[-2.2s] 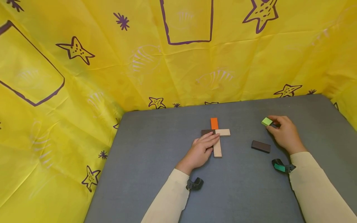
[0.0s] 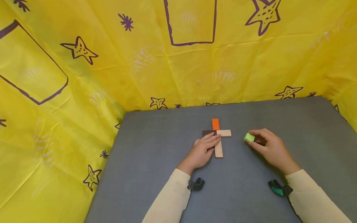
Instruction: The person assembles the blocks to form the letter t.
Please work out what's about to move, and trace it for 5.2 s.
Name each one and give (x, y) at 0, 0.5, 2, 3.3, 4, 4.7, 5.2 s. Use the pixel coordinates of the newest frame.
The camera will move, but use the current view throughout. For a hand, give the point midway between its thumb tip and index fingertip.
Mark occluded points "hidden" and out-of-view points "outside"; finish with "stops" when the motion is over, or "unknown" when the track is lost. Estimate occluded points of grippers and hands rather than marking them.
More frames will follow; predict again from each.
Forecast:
green square block: (249, 138) (238, 151) (225, 163) stops
right hand: (249, 139) (235, 153) (225, 165) (223, 163) (223, 163) (222, 160) (230, 151)

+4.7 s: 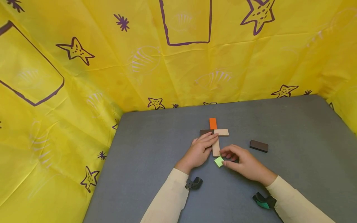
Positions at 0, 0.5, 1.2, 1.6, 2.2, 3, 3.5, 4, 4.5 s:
right hand: (220, 159) (227, 150) (243, 137) (253, 131) (264, 128) (255, 138) (253, 143) stops

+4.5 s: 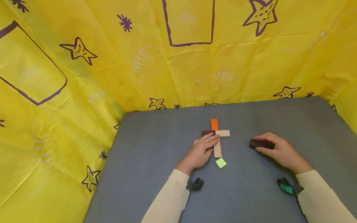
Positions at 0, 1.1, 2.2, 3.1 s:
dark rectangular block: (260, 145) (243, 159) (238, 167) (237, 167)
right hand: (254, 145) (236, 161) (230, 170) (230, 168)

